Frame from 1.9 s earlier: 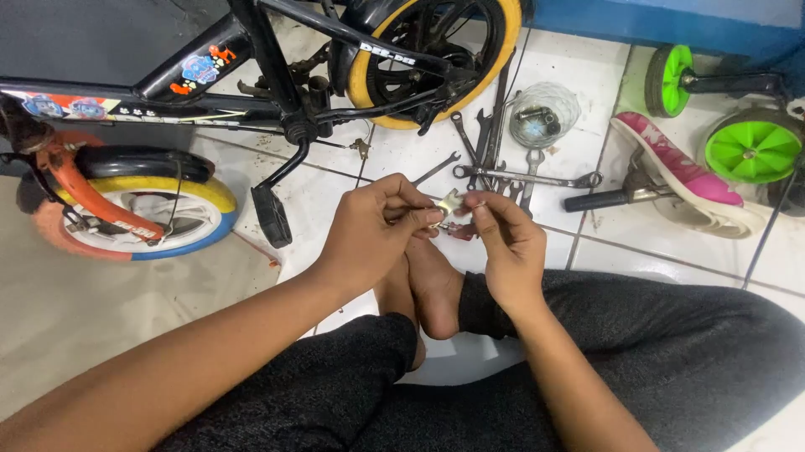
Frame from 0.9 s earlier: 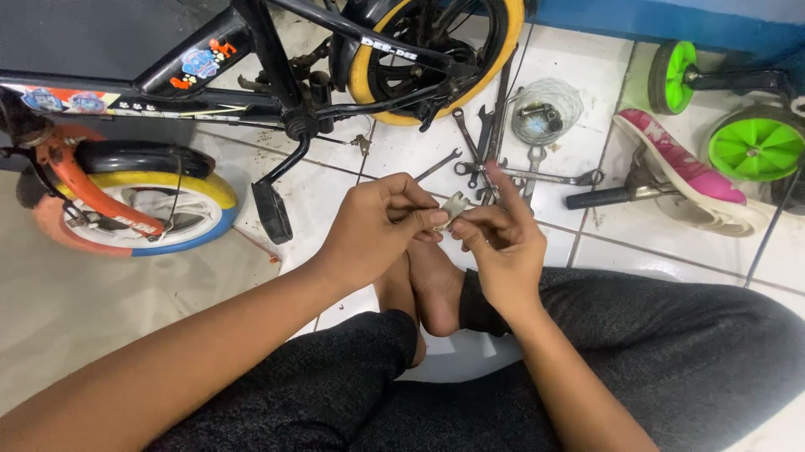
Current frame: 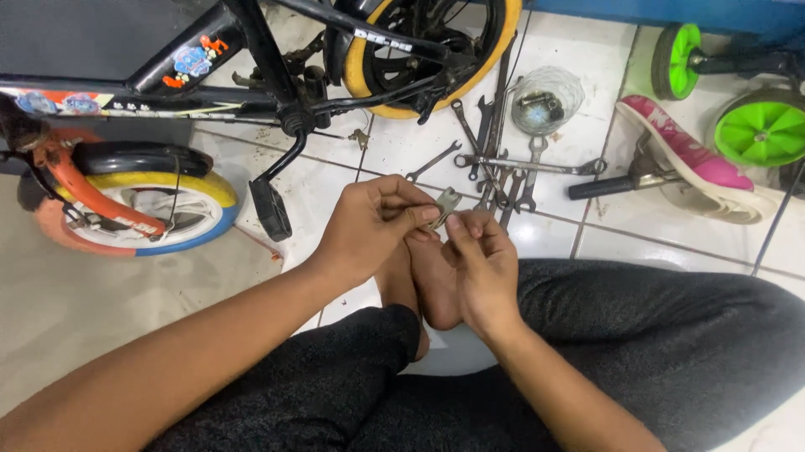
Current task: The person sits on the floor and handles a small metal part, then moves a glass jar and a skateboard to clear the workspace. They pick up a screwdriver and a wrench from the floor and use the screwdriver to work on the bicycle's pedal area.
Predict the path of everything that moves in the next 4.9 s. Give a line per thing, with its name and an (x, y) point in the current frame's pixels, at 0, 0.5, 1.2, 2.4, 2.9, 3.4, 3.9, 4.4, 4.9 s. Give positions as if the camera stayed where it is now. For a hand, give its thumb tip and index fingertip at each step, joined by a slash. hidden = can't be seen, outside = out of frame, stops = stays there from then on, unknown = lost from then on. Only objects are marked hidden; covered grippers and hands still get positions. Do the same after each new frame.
small metal clamp: (444, 207) (446, 208) (461, 215) (466, 213) (462, 215) (459, 212) (454, 216) (453, 212) (462, 209)
left hand: (435, 212)/(436, 208) (436, 212)/(435, 208) (453, 217)/(453, 212) (434, 228)/(440, 225) (431, 230)/(448, 236) (439, 221)/(441, 212) (444, 223)/(440, 211) (443, 207)/(444, 199) (436, 198)/(446, 181)
right hand: (454, 220)/(474, 237) (456, 222)/(480, 261) (465, 224)/(488, 248) (464, 224)/(485, 198) (459, 228)/(479, 206) (464, 224)/(468, 192) (461, 221)/(437, 201) (471, 216)/(451, 208) (472, 211)/(454, 208)

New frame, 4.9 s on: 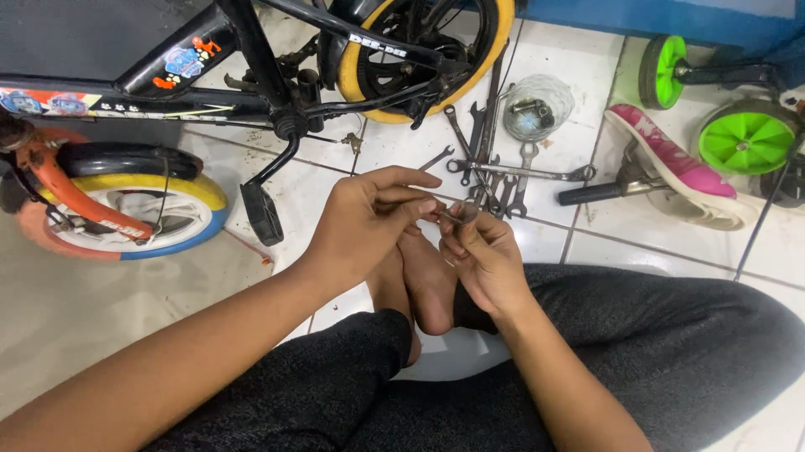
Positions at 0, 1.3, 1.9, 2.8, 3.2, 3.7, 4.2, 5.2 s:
small metal clamp: (457, 215) (453, 213) (442, 217) (449, 216) (447, 220) (445, 226) (443, 228) (457, 219)
left hand: (430, 204)/(440, 187) (423, 209)/(438, 199) (420, 205)/(438, 194) (426, 209)/(435, 208) (426, 211)/(437, 205) (424, 218)/(428, 215) (418, 214)/(424, 213) (435, 231)/(444, 202)
right hand: (465, 216)/(448, 214) (461, 214)/(443, 209) (457, 218)/(442, 215) (461, 215)/(443, 213) (460, 217)/(441, 215) (456, 224)/(445, 214) (453, 227)/(441, 220) (461, 220)/(442, 221)

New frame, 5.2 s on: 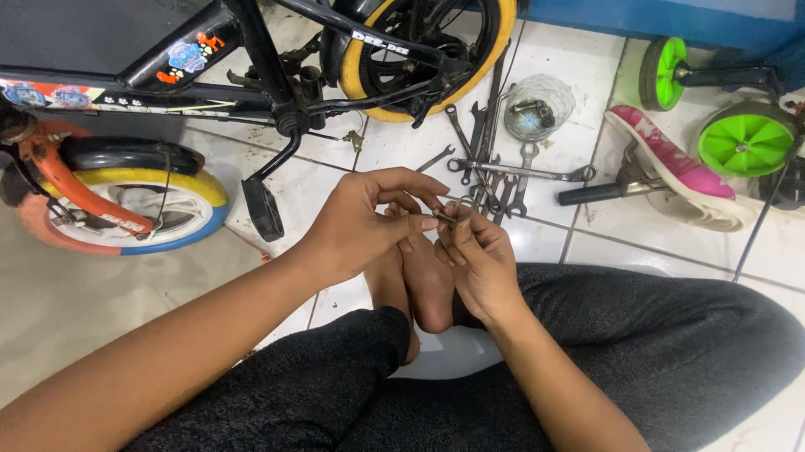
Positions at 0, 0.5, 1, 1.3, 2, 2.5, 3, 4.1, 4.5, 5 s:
small metal clamp: (458, 213) (462, 213) (462, 214) (459, 215) (465, 222) (460, 225) (456, 225) (448, 223) (444, 223) (454, 221)
left hand: (436, 225)/(446, 195) (420, 227)/(435, 179) (420, 224)/(443, 184) (437, 227)/(441, 177) (437, 238)/(448, 184) (448, 243)/(453, 197) (443, 234)/(452, 200) (432, 223)/(436, 218) (428, 220)/(434, 216) (433, 227)/(440, 221)
right hand: (462, 215)/(443, 216) (468, 212)/(448, 215) (466, 214)/(446, 217) (463, 216)/(444, 217) (469, 222)/(451, 214) (465, 221)/(444, 219) (458, 229)/(443, 226) (456, 220)/(443, 197) (454, 221)/(442, 203) (459, 228)/(445, 211)

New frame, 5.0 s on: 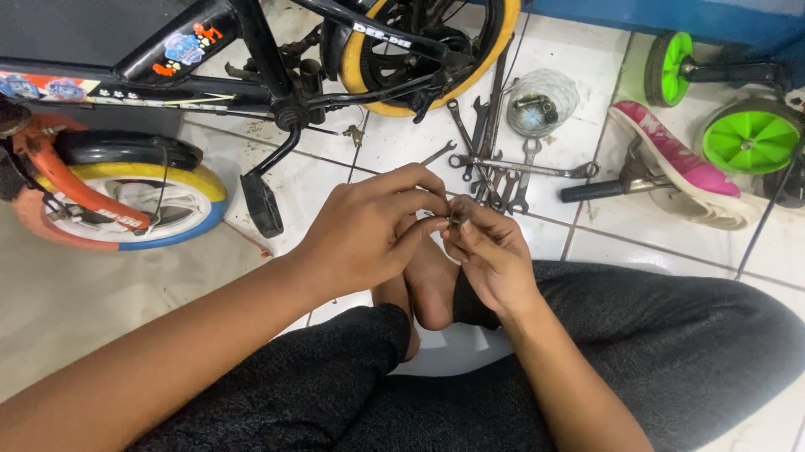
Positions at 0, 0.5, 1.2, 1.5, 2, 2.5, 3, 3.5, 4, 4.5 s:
left hand: (436, 222)/(443, 216) (436, 221)/(446, 218) (438, 223)/(435, 222) (431, 222)/(440, 213) (450, 220)/(443, 193) (427, 222)/(438, 214) (413, 219)/(432, 226) (408, 223)/(434, 214) (430, 241)/(439, 213) (433, 227)/(438, 206)
right hand: (461, 223)/(447, 206) (456, 230)/(448, 232) (453, 229)/(439, 220) (457, 229)/(444, 229) (458, 228)/(453, 235) (454, 219)/(443, 217) (456, 211)/(447, 214) (455, 210)/(443, 201) stops

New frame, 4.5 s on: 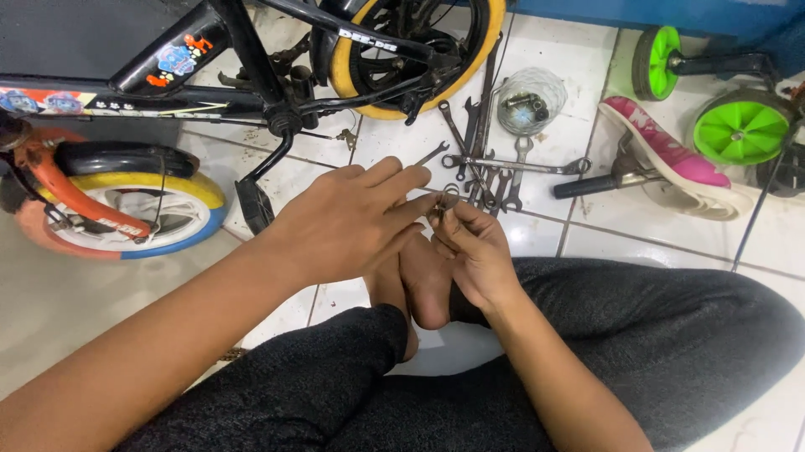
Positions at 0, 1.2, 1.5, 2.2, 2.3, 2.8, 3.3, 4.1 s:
small metal clamp: (445, 203) (529, 126) (533, 82) (528, 66) hidden hidden hidden hidden
left hand: (419, 224)/(425, 204) (420, 189)/(427, 185) (433, 169)/(439, 171) (459, 152)/(463, 158) (456, 152)/(459, 158) (403, 170)/(405, 164) (370, 164)/(374, 145) (268, 13)/outside
right hand: (445, 208)/(430, 200) (538, 139)/(536, 132) (530, 94)/(537, 76) (529, 76)/(524, 67) (519, 77)/(513, 71) (410, 150)/(403, 135) (412, 178)/(417, 146) (499, 109)/(577, 31)

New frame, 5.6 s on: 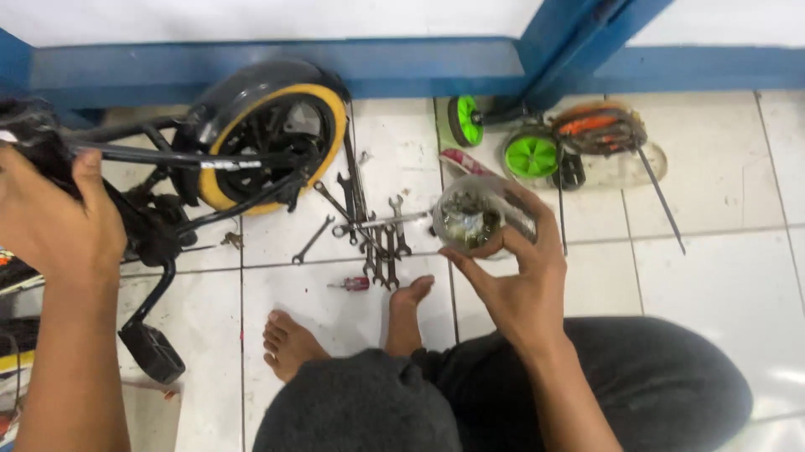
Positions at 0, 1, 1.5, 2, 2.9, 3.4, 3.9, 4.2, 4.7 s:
clear jar of small parts: (472, 216) (441, 178) (558, 156) (469, 157) (422, 166) (432, 165) stops
short skateboard deck: (597, 127) (597, 127) (597, 127) (597, 127) (597, 127) (597, 127) (590, 122) (596, 137) (621, 187)
left hand: (84, 149)/(18, 147) (55, 177)/(45, 194) unknown
right hand: (450, 247)/(478, 259) (438, 197)/(459, 193) (567, 185)/(590, 178) (489, 183)/(505, 172) (443, 181)/(449, 175) (484, 177)/(477, 157) (625, 139)/(667, 86) (667, 141)/(685, 119) (716, 206)/(717, 176)

